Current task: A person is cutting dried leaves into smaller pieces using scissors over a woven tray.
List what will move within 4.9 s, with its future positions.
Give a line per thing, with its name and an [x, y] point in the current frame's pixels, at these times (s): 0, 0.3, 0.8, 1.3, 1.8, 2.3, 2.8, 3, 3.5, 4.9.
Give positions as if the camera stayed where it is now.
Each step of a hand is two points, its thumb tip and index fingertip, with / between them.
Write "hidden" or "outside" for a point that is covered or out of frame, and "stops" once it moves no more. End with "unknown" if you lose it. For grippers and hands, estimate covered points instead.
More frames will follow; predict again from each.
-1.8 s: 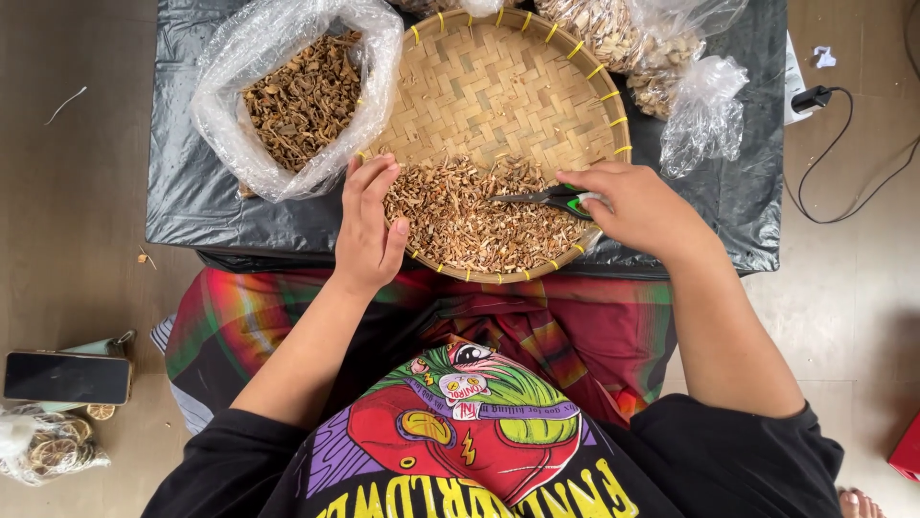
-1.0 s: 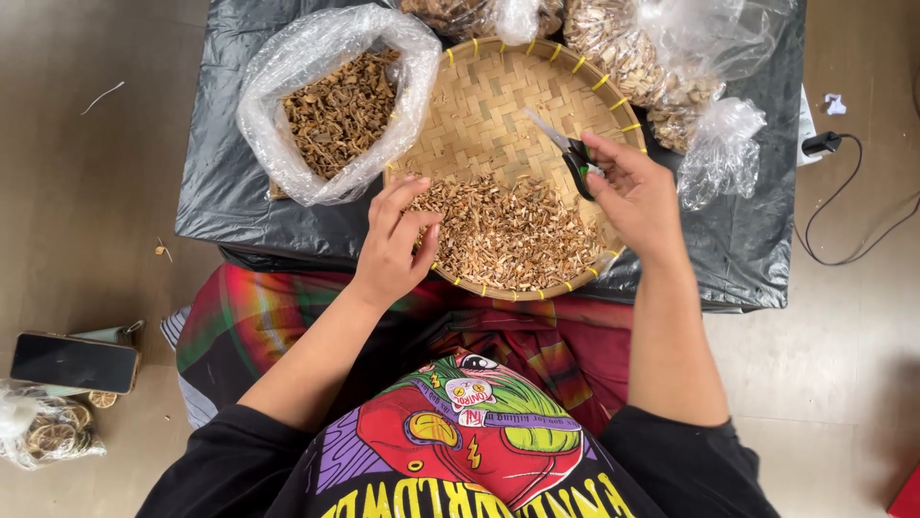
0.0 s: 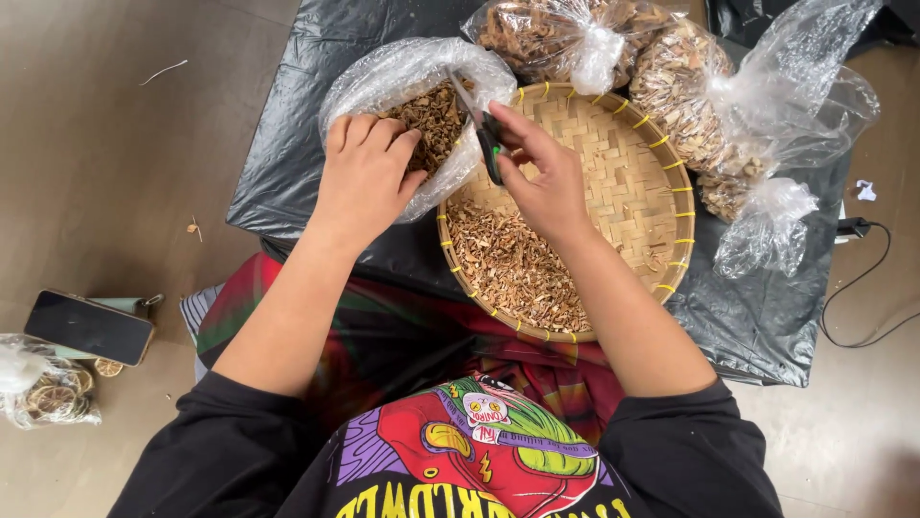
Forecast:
black and green scissors: [482, 124] [479, 136] [563, 156] [576, 192] [556, 104] [523, 86] [521, 93] [525, 92] [609, 155] [601, 208]
small dried leaf piece: hidden hidden hidden hidden hidden hidden [445, 99] [442, 93] [513, 167] [552, 162]
left hand: [423, 173]/[416, 133] [415, 159]/[411, 132] [424, 121]/[443, 106] [445, 106]/[448, 94] [449, 119]/[458, 103] [447, 115]/[448, 104] [432, 103]/[444, 93] [434, 103]/[446, 92] [506, 171]/[511, 155] [563, 180]/[554, 155]
right hand: [492, 154]/[491, 104] [503, 168]/[493, 126] [575, 195]/[587, 149] [593, 225]/[596, 191] [523, 137]/[564, 95] [495, 145]/[530, 72] [500, 156]/[528, 80] [500, 159]/[531, 82] [617, 194]/[624, 139] [592, 255]/[607, 202]

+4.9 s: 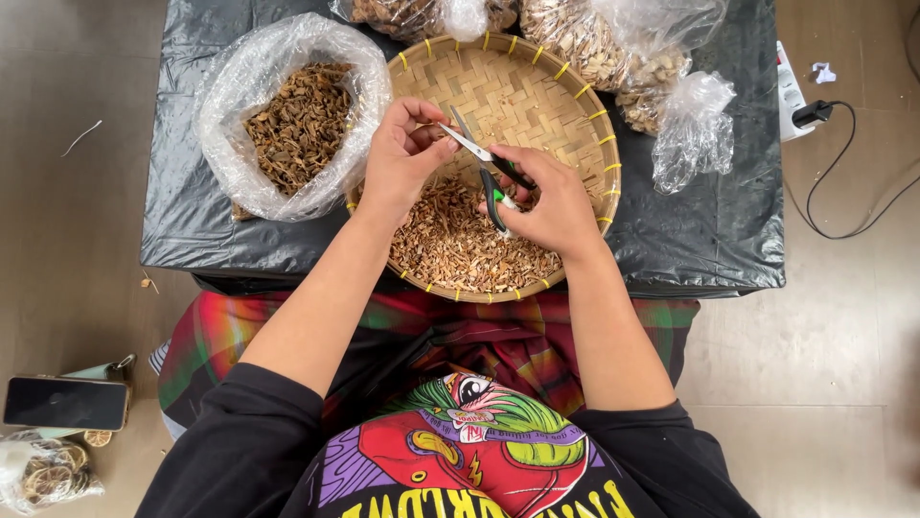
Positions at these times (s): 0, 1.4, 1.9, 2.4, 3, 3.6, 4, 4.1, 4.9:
small dried leaf piece: [436, 127] [455, 141] [459, 146] [462, 147] [462, 141] [464, 141] [460, 143] [460, 142] [459, 133]
left hand: [452, 142]/[436, 119] [453, 138]/[453, 135] [459, 147]/[457, 145] [460, 146]/[457, 147] [454, 143]/[455, 134] [459, 145]/[461, 139] [455, 140]/[460, 138] [456, 141]/[460, 138] [449, 132]/[452, 125]
right hand: [492, 207]/[487, 151] [504, 205]/[499, 160] [499, 211]/[498, 164] [503, 210]/[498, 168] [491, 202]/[506, 160] stops

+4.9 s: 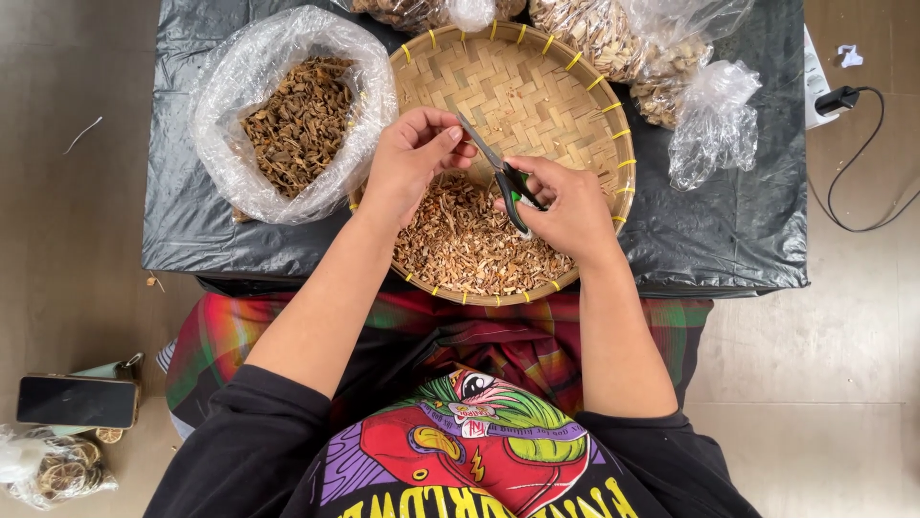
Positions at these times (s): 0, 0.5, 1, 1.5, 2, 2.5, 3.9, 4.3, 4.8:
black and green scissors: [500, 168] [502, 163] [503, 162] [504, 161] [505, 159] [504, 161] [509, 158] [508, 160] [505, 148]
left hand: [453, 128]/[456, 121] [453, 126]/[456, 121] [455, 123]/[457, 117] [458, 128]/[463, 121] [463, 129]/[465, 120] [463, 130]/[461, 125] [473, 134]/[472, 131] [474, 131]/[472, 127] [465, 119]/[463, 112]

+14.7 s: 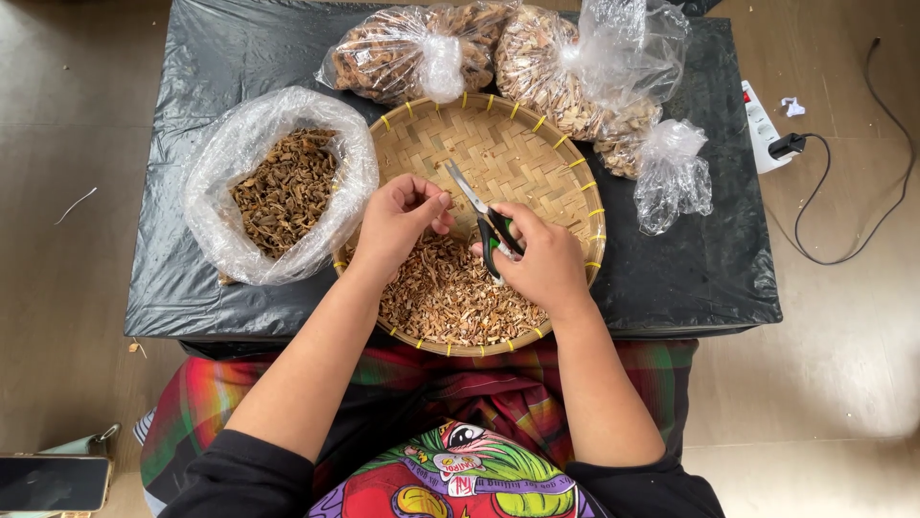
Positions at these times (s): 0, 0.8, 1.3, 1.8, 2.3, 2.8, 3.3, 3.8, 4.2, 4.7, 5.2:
left hand: [443, 198]/[442, 198] [437, 198]/[438, 179] [440, 196]/[433, 179] [441, 196]/[441, 194] [449, 203]/[447, 202] [447, 203]/[447, 201] [452, 210]/[451, 207] [452, 211]/[450, 208] [449, 206]/[448, 202] stops
right hand: [494, 251]/[494, 209] [486, 255]/[485, 208] [483, 258]/[479, 214] [481, 257]/[481, 213] [474, 263]/[481, 221] [479, 259]/[484, 221] [475, 265]/[484, 223] [481, 261]/[488, 223] [488, 258]/[491, 217] [480, 266]/[486, 221] [480, 258]/[485, 221]

